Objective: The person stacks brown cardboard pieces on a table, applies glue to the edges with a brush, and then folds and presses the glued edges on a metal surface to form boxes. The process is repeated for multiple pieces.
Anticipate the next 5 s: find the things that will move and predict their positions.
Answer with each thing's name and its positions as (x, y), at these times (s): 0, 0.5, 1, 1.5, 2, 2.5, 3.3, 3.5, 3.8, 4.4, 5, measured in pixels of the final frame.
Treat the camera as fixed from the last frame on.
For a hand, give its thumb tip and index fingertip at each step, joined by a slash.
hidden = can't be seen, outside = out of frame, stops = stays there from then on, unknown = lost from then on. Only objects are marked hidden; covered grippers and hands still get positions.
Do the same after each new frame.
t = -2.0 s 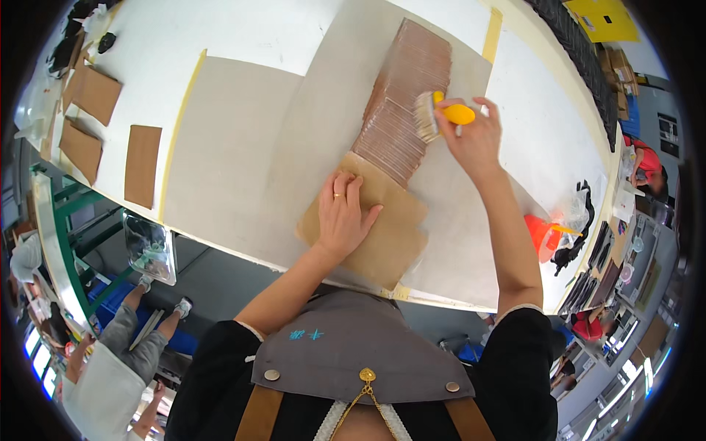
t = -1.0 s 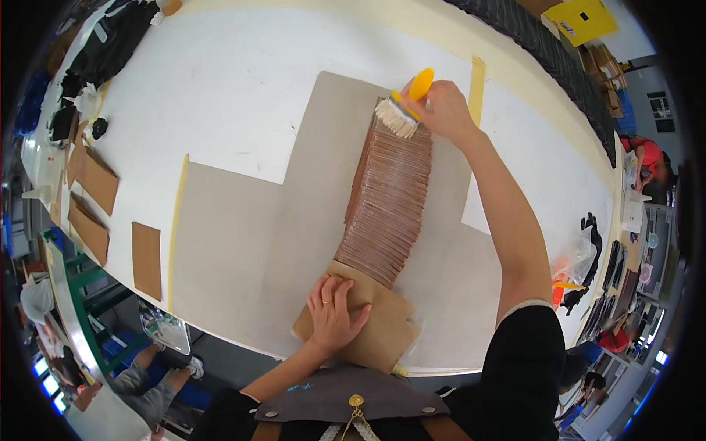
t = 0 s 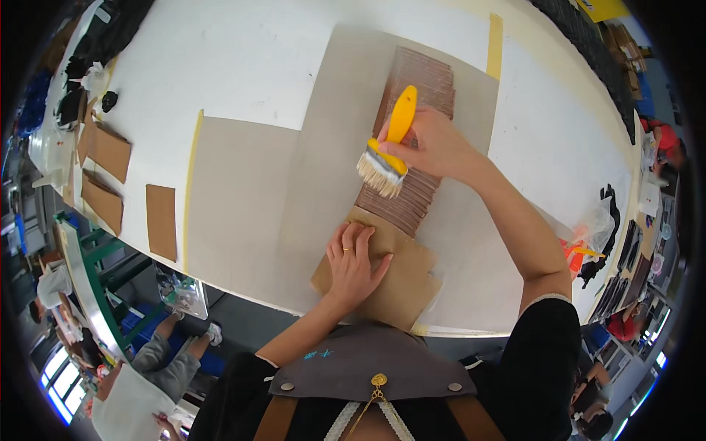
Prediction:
yellow-handled glue brush: (392, 146) (441, 212) (447, 250) (592, 311) (581, 279) (571, 289) stops
tan notched cardboard sheet: (379, 270) (379, 270) (379, 270) (379, 265) (364, 258) (383, 296) (484, 288) (484, 294) (486, 301) stops
left hand: (385, 256)/(370, 229) (386, 253)/(367, 224) (387, 250)/(368, 222) (354, 224)/(333, 192) (315, 216)/(309, 198) (324, 258)/(332, 251) (363, 256)/(350, 236) (359, 275)/(352, 263) (305, 309)/(307, 301) (256, 365)/(259, 366) (270, 379)/(276, 385)
right hand: (398, 114)/(400, 111) (428, 208)/(430, 207) (442, 241)/(445, 238) (584, 285)/(586, 287) (570, 254)/(570, 258) (544, 279)/(560, 281) (517, 278)/(529, 265) (504, 290)/(508, 277) (402, 313)/(381, 313) (218, 259)/(227, 258) (243, 251)/(252, 255)

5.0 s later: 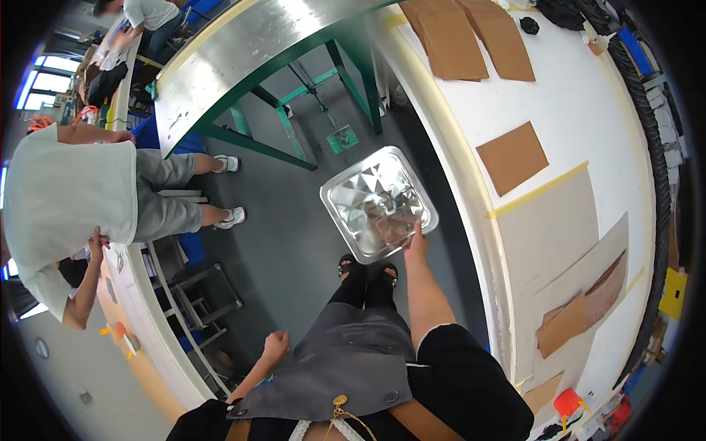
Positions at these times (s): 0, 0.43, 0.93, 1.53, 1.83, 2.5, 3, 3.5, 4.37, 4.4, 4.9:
shiny metal stool: (378, 204) (404, 222) (401, 219) hidden hidden hidden hidden hidden hidden hidden hidden
stack of brown pieces: (447, 39) (447, 39) (447, 39) (447, 39) (447, 39) (447, 39) (448, 42) (453, 39) outside outside (291, 33)
left hand: (287, 332)/(285, 342) (259, 186)/(252, 158) (264, 109)/(281, 64) (239, 112)/(247, 92) (234, 132)/(239, 112) (242, 120)/(256, 78) (258, 91)/(269, 46) (268, 87)/(276, 42) (288, 75)/(283, 28) (288, 73)/(282, 28) (188, 108)/(164, 109)
right hand: (418, 218)/(412, 226) (437, 240)/(462, 244) (407, 227)/(444, 214) (396, 230)/(402, 240) (404, 215)/(406, 224) (404, 120)/(405, 111) (455, 48)/(476, 34) (461, 42)/(474, 30) outside outside outside

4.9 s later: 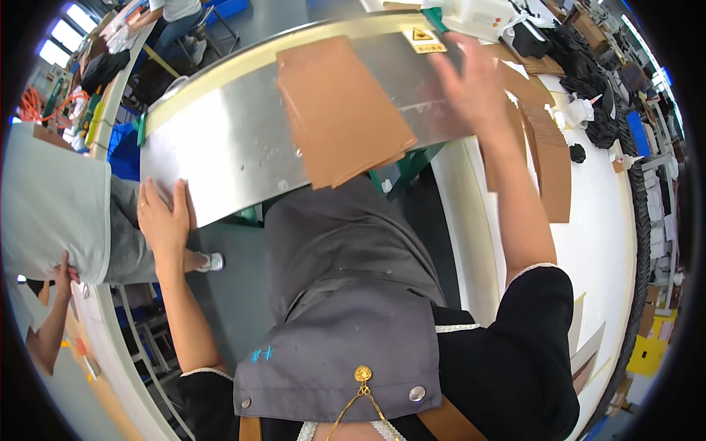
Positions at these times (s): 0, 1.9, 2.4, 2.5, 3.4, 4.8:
stack of brown pieces: (340, 110) (300, 155) (290, 162) (292, 158) (225, 182) (225, 182)
brown rectangular piece: hidden hidden (326, 105) (335, 83) (327, 88) (328, 85)
left hand: (184, 177)/(152, 165) (154, 207)/(138, 195) (325, 185)/(274, 104) (313, 187)/(270, 114) (318, 100)/(291, 63) (311, 87)/(290, 60)
right hand: (433, 57)/(449, 42) (314, 130)/(345, 123) (342, 72)/(367, 80) (351, 60)/(373, 67) (357, 65)/(348, 43) (354, 77)/(348, 45)

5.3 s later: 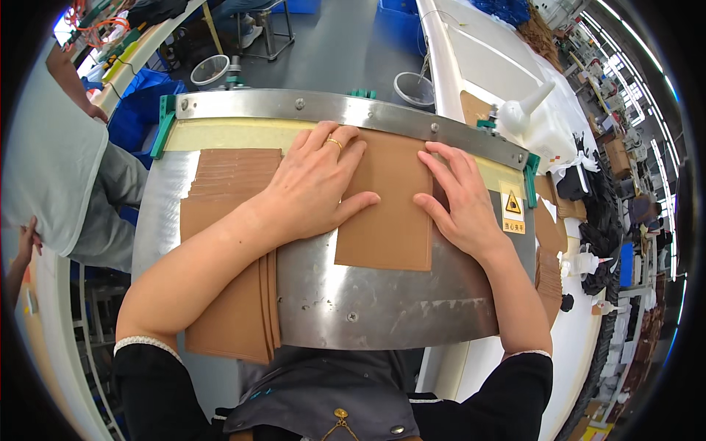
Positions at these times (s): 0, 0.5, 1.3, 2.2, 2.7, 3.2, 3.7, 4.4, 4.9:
brown rectangular piece: (387, 200) (402, 202) (400, 173) (391, 165) (386, 169) (442, 275) (470, 290) stops
brown rectangular piece: hidden hidden hidden hidden hidden (224, 283) (363, 217) (383, 196) (382, 203)
left hand: (371, 196)/(355, 143) (346, 197)/(329, 168) (368, 214)/(335, 150) (370, 207)/(345, 136) (369, 178)/(344, 119) (264, 259)/(230, 260) (417, 187)/(385, 173) (371, 206)/(353, 142) (371, 207)/(352, 141)
right hand: (419, 196)/(426, 154) (436, 183)/(439, 156) (449, 181)/(455, 157) (429, 194)/(447, 153) (416, 214)/(421, 164) (453, 292)/(458, 248) (430, 147)/(423, 132) (417, 184)/(419, 148) (420, 182)/(419, 151)

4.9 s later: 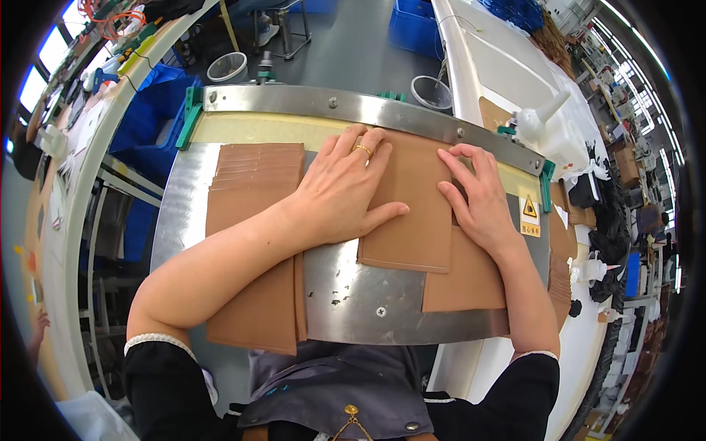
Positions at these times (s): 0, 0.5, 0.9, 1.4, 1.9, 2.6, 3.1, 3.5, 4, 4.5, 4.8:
brown rectangular piece: (408, 203) (405, 199) (400, 207) (391, 197) (413, 197) (412, 197) (424, 207) (425, 173) (418, 166) (422, 166) (421, 173)
left hand: (399, 206)/(382, 142) (402, 203)/(403, 173) (413, 241)/(416, 222) (401, 233)/(425, 205) (396, 192)/(396, 143) (396, 190)/(382, 134) (395, 200)/(398, 150) (403, 227)/(363, 175) (400, 213)/(367, 140) (399, 203)/(370, 134) (400, 209)/(372, 142)
right hand: (444, 185)/(445, 154) (466, 189)/(470, 157) (483, 201)/(481, 176) (475, 184)/(477, 158) (441, 194)/(445, 157) (440, 189)/(453, 151) (445, 178)/(454, 149) (484, 159)/(483, 145) (459, 187)/(464, 156) (443, 213)/(462, 155) (444, 215)/(462, 161)

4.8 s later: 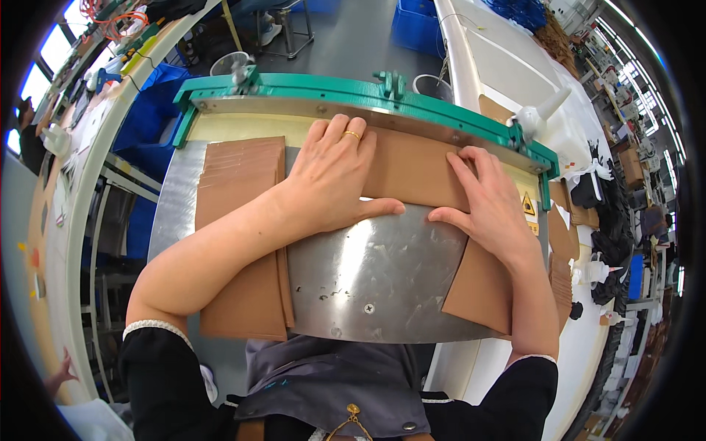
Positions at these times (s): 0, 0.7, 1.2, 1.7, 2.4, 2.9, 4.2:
brown rectangular piece: (415, 170) (475, 273) (498, 300) (489, 300) stops
brown rectangular piece: hidden (235, 255) (283, 229) (408, 209) (415, 196) (387, 205) (407, 193)
left hand: (393, 206)/(364, 140) (256, 224)/(233, 231) (313, 138)/(276, 173) (391, 191)/(393, 161) (390, 191)/(388, 145) (378, 200)/(393, 177) (385, 190)/(382, 141)
right hand: (439, 213)/(457, 159) (504, 304)/(509, 273) (521, 321)/(523, 304) (434, 186)/(436, 152) (444, 190)/(453, 153) (449, 189)/(449, 169) (439, 191)/(448, 150)

